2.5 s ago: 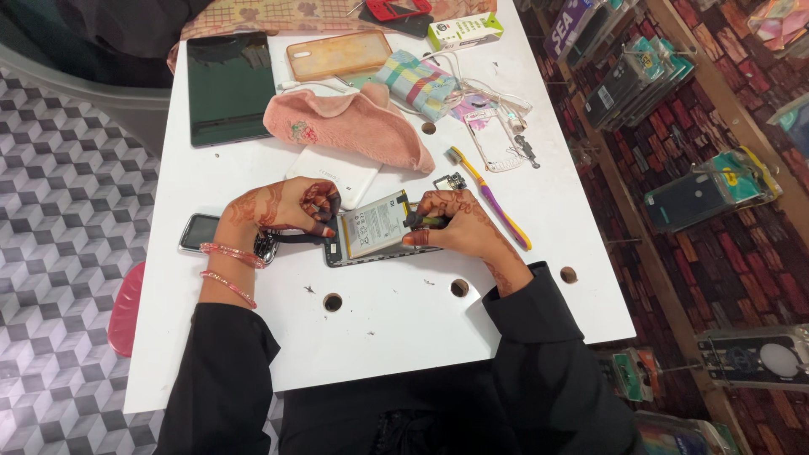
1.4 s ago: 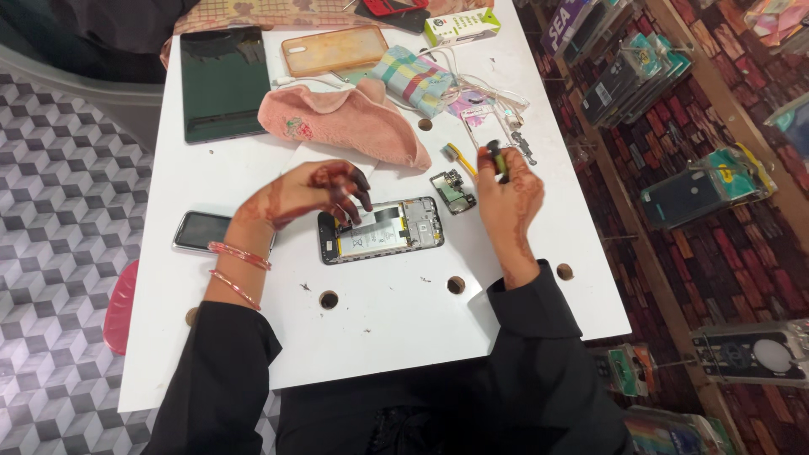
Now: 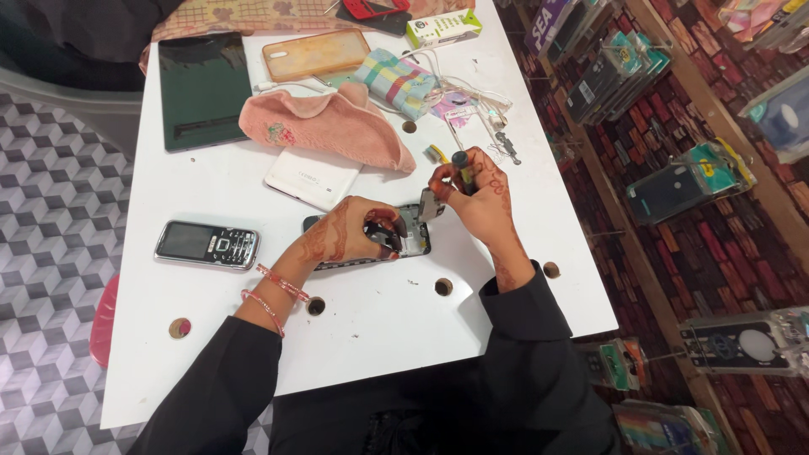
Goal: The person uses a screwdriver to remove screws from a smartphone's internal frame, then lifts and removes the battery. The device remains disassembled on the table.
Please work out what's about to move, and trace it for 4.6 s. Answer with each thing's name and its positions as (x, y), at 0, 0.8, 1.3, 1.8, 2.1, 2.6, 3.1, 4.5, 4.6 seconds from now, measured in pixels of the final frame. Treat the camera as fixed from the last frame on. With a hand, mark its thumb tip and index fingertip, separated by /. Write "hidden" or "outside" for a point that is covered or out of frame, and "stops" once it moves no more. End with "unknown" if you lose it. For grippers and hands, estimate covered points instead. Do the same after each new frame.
black and green screwdriver: (464, 172) (416, 198) (435, 186) (435, 183) (432, 187) (436, 185) (428, 192) (415, 199) (415, 198)
small phone circuit board: (431, 205) (413, 229) (420, 239) (415, 238) (414, 238) (413, 242) (414, 244) stops
left hand: (392, 260)/(397, 236) (391, 251)/(396, 227) (391, 253)/(401, 227) (390, 260)/(401, 232) (389, 259)/(400, 231) (391, 254)/(396, 226) (393, 249)/(393, 228) (392, 248)/(396, 220) (391, 248)/(397, 220)
right hand: (437, 186)/(452, 171) (406, 221)/(416, 195) (415, 212)/(426, 206) (414, 204)/(421, 205) (411, 210)/(425, 209) (412, 224)/(429, 206) (410, 238)/(417, 211) (406, 248)/(420, 219) (403, 248)/(418, 218)

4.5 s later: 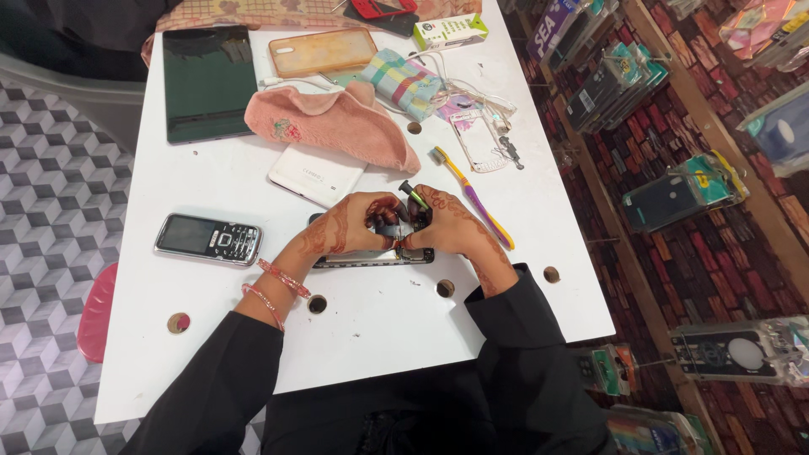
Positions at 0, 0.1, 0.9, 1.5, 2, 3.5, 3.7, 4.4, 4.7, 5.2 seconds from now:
left hand: (392, 247)/(397, 219) (392, 247)/(398, 218) (396, 244)/(399, 217) (389, 234)/(396, 208) (390, 238)/(397, 211) (379, 234)/(394, 213) (384, 235)/(396, 207) stops
right hand: (406, 246)/(420, 218) (404, 247)/(418, 218) (408, 245)/(414, 216) (414, 227)/(416, 214) (407, 229)/(419, 215) stops

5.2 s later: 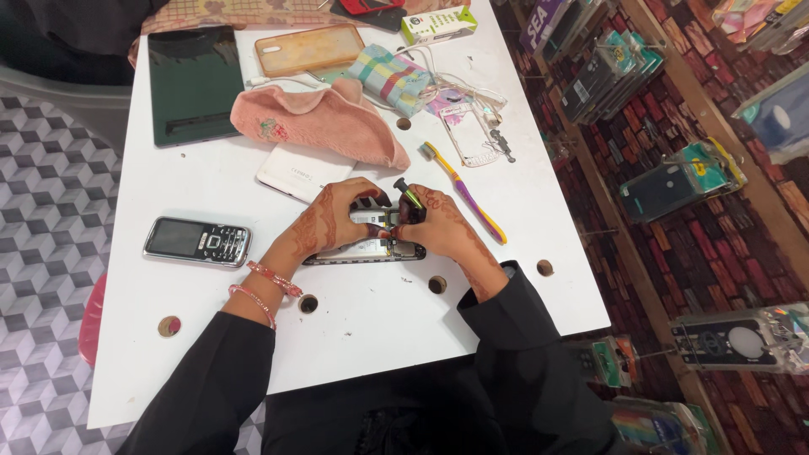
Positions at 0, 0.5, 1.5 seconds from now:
opened black smartphone: (363, 240) (359, 237) (373, 273)
black and green screwdriver: (411, 197) (453, 194) (433, 196)
white phone battery with yellow edges: (359, 245) (359, 245) (369, 283)
right hand: (396, 232)/(410, 218) (439, 173)/(443, 192) (429, 186)/(416, 169)

